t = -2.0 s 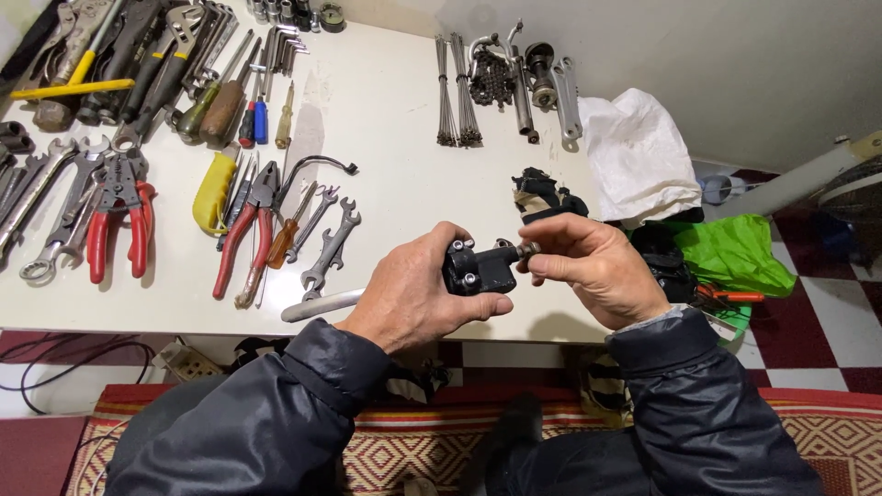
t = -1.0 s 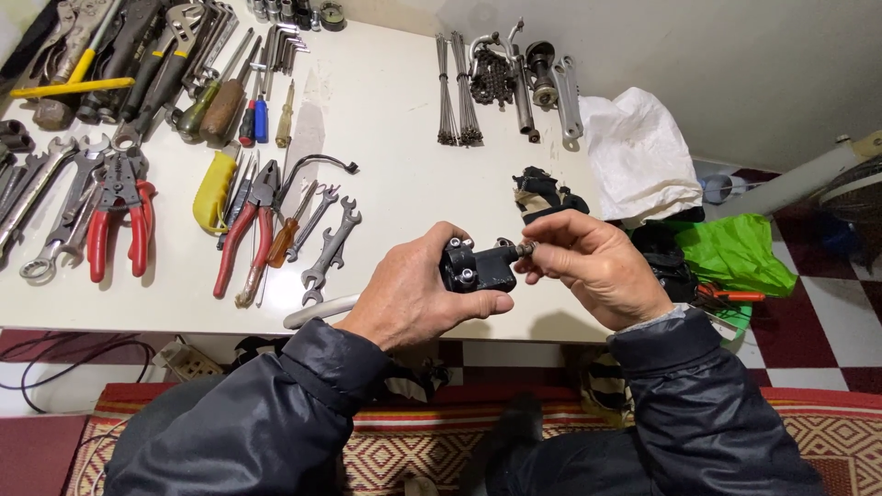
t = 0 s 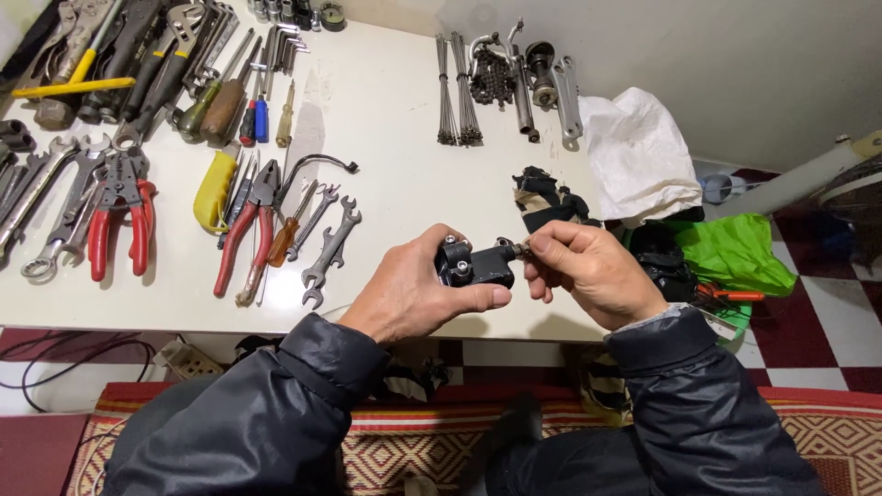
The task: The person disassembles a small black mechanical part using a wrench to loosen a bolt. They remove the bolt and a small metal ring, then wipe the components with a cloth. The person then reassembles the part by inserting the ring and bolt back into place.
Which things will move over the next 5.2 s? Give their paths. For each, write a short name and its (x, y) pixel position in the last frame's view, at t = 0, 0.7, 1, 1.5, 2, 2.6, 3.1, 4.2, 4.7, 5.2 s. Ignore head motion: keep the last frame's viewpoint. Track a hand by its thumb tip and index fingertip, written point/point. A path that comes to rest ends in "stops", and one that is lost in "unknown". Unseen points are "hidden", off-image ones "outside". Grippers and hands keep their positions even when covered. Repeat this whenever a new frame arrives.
black brake lever with silver handle: (475, 266) (472, 263) (472, 262) (471, 263) (471, 263) (476, 275) (475, 274) (462, 239) (459, 227) (455, 236)
hollow metal adjuster bolt: (521, 249) (519, 249) (521, 248) (522, 247) (521, 249) (526, 255) (530, 252) (534, 236) (525, 242) (520, 241)
left hand: (508, 295)/(465, 254) (509, 284)/(463, 261) (509, 281)/(464, 264) (511, 285)/(464, 261) (511, 283)/(462, 265) (508, 310)/(468, 256) (509, 308)/(466, 257) (500, 251)/(468, 251) (474, 253)/(439, 224) (461, 268)/(432, 242)
right hand: (534, 237)/(522, 252) (532, 236)/(519, 248) (530, 254)/(522, 232) (540, 231)/(521, 237) (532, 252)/(525, 230) (540, 232)/(520, 253) (542, 249)/(528, 237) (549, 242)/(531, 226) (537, 252)/(532, 228) (523, 256)/(529, 229)

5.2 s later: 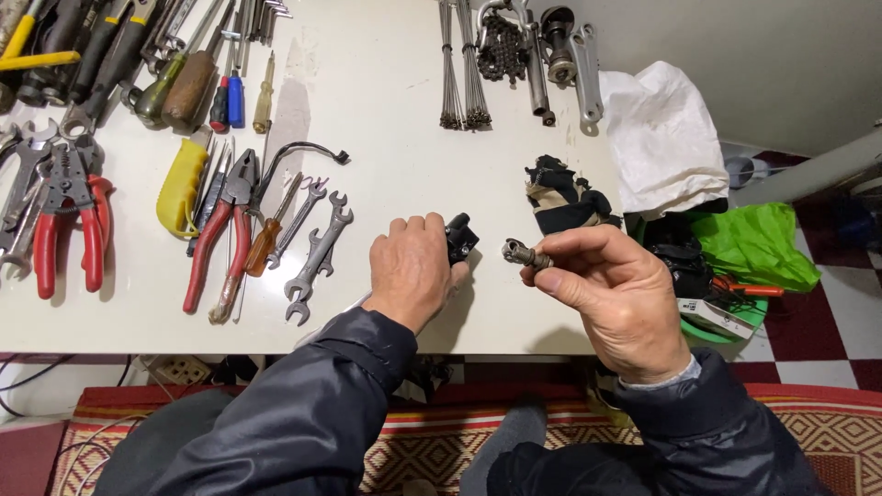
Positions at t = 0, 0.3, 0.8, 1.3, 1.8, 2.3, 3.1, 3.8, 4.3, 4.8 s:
black brake lever with silver handle: (458, 238) (449, 239) (448, 232) (429, 234) stops
left hand: (464, 274)/(431, 244) (452, 272)/(422, 242) (454, 253)/(431, 230) (536, 285)/(541, 255) (522, 275)/(533, 252) (526, 278)/(529, 260) (528, 282)/(536, 259) (525, 277)/(533, 256) (526, 278)/(535, 257) (528, 273)/(536, 249)
right hand: (540, 278)/(547, 245) (535, 276)/(539, 249) (558, 259)/(544, 244) (559, 256)/(538, 246) (550, 273)/(535, 250) (550, 274)/(540, 256) (552, 259)/(520, 264) (552, 257)/(518, 258) stops

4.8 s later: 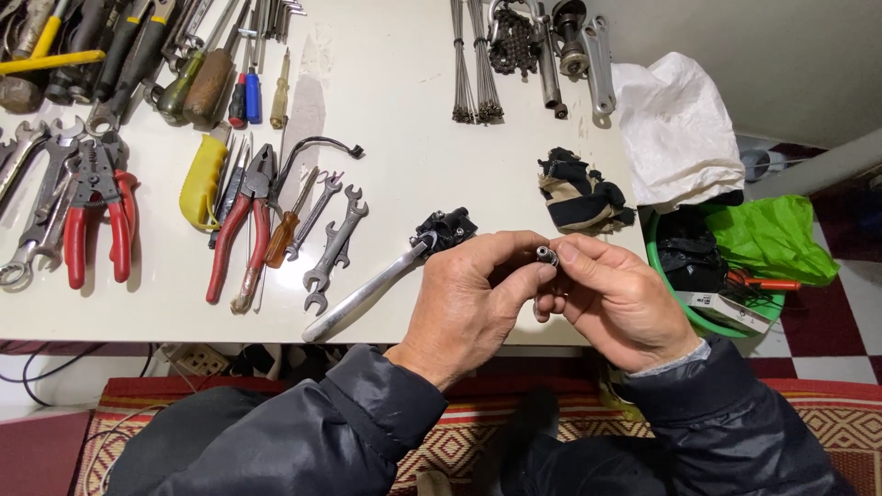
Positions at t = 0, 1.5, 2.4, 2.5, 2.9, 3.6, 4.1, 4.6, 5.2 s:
hollow metal adjuster bolt: (546, 254) (529, 227) (552, 243) (553, 243) (555, 241) (552, 239) (552, 240) (549, 244) (544, 252)
left hand: (540, 264)/(548, 240) (528, 237)/(518, 218) (542, 254)/(536, 247) (542, 254)/(535, 246) (542, 252)/(534, 243) (538, 249)/(535, 234) (530, 247)/(534, 236) (533, 249)/(539, 244) (534, 262)/(540, 245)
right hand: (562, 245)/(533, 248) (550, 236)/(543, 193) (548, 254)/(541, 229) (549, 254)/(543, 229) (553, 253)/(545, 228) (552, 247)/(549, 224) (549, 251)/(547, 223) (539, 253)/(543, 229) (541, 257)/(542, 237)

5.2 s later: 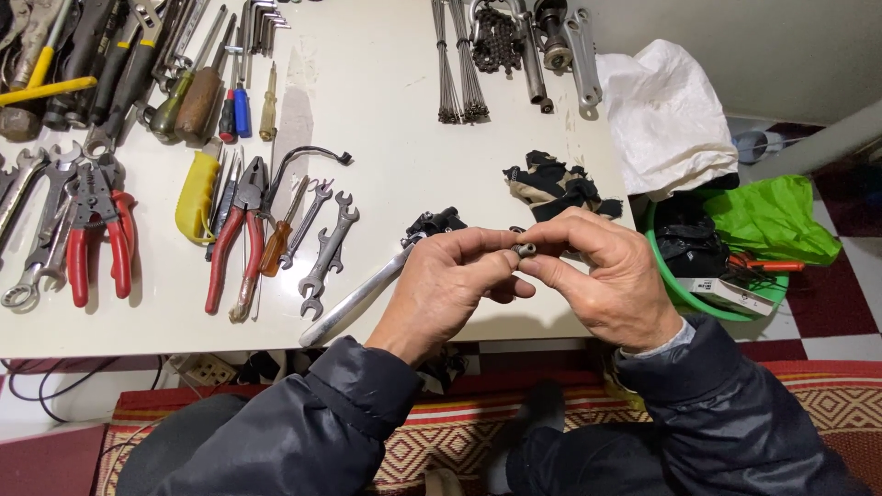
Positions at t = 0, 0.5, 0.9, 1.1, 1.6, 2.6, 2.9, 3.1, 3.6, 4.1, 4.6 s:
hollow metal adjuster bolt: (525, 249) (527, 246) (533, 243) (532, 244) (534, 242) (534, 242) (531, 241) (528, 240) (522, 238) (510, 229) (502, 227)
small metal ring: hidden hidden (524, 243) (523, 245) (529, 244) (536, 242) stops
left hand: (515, 259)/(523, 242) (516, 257)/(521, 241) (521, 256)/(517, 239) (522, 256)/(516, 240) (530, 256)/(523, 235) (528, 251)/(525, 234) (518, 248)/(515, 229) (517, 247)/(513, 227) (513, 243)/(510, 230) (493, 231)/(495, 228) (485, 229)/(489, 236)
right hand: (522, 255)/(521, 235) (524, 252)/(520, 233) (527, 257)/(522, 228) (527, 256)/(523, 229) (538, 252)/(530, 228) (541, 249)/(532, 223) (545, 247)/(537, 223) (546, 244)/(535, 226) (540, 244)/(534, 221) (538, 236)/(532, 216) (544, 245)/(532, 223)

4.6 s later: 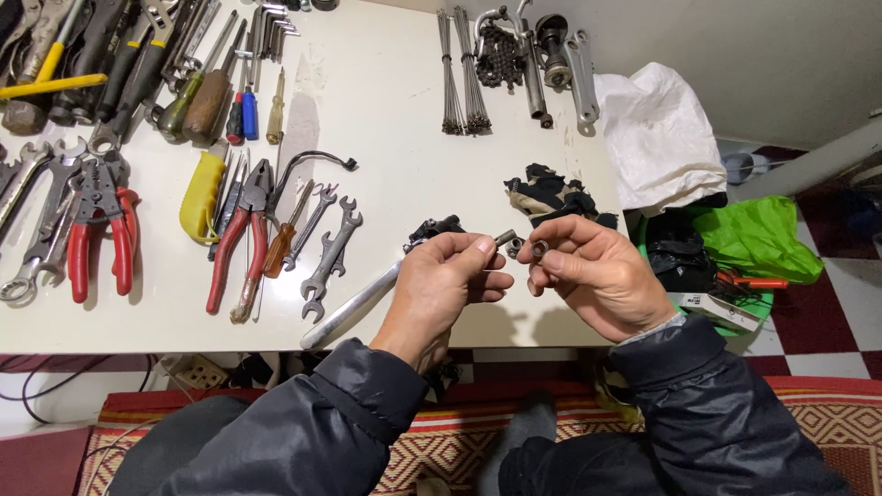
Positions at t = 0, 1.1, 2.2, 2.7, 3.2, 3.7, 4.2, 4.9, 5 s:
hollow metal adjuster bolt: (504, 238) (479, 279) hidden hidden hidden hidden hidden hidden hidden
small metal ring: (539, 251) (563, 226) (532, 263) (523, 265) (518, 257) (511, 252) hidden hidden hidden
black and beige cloth: (553, 194) (553, 194) (553, 194) (553, 194) (555, 205) (561, 199) (522, 267) (548, 255) (544, 255)
left hand: (489, 239)/(491, 247) (473, 281)/(461, 277) (517, 264)/(518, 262) (517, 266)/(517, 269) (514, 256)/(512, 259) (506, 251)/(506, 253) (511, 248)/(514, 248) (520, 254)/(527, 258) (520, 252)/(525, 255)
right hand: (546, 257)/(534, 235) (570, 232)/(556, 213) (536, 268)/(528, 249) (542, 255)/(535, 234) (578, 232)/(580, 226) (584, 214)/(591, 205) (534, 254)/(537, 234) (579, 217)/(585, 203) (572, 225)/(573, 205)

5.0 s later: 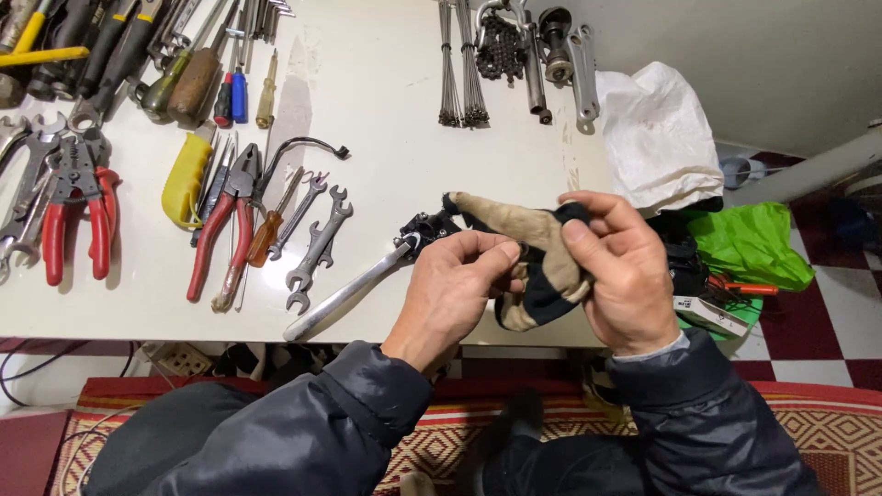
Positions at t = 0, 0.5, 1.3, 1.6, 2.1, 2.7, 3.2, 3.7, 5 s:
small metal ring: hidden hidden (532, 257) (537, 260) (558, 248) (560, 252) (559, 253) (550, 256) (535, 258)
black and beige cloth: (540, 254) (543, 280) (532, 217) stops
left hand: (515, 249)/(520, 252) (523, 266)/(528, 269) (526, 253)/(530, 252) (532, 256)/(536, 248) (550, 277)/(557, 249) (544, 293)/(559, 243) (552, 326)/(556, 248) (543, 295)/(548, 256) (512, 255)/(516, 270)
right hand: (570, 224)/(572, 203) (547, 225)/(549, 209) (543, 255)/(541, 219) (536, 256)/(529, 237) (565, 252)/(556, 229) (566, 259)/(553, 242) (565, 258)/(553, 246) (555, 262)/(544, 252) (544, 263)/(534, 249)

